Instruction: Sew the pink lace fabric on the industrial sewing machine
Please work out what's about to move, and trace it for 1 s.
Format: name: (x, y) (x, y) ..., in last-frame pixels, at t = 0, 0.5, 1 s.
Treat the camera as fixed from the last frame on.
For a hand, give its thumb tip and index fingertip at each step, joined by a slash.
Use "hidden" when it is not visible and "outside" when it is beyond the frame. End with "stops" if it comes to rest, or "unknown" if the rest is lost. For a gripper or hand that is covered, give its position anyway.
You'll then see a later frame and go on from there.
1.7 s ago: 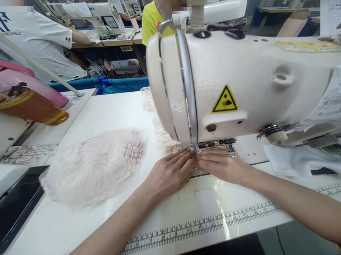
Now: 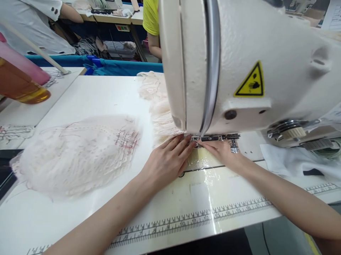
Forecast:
right hand: (202, 144)/(195, 143) (200, 153)/(195, 145) (201, 153)/(197, 147)

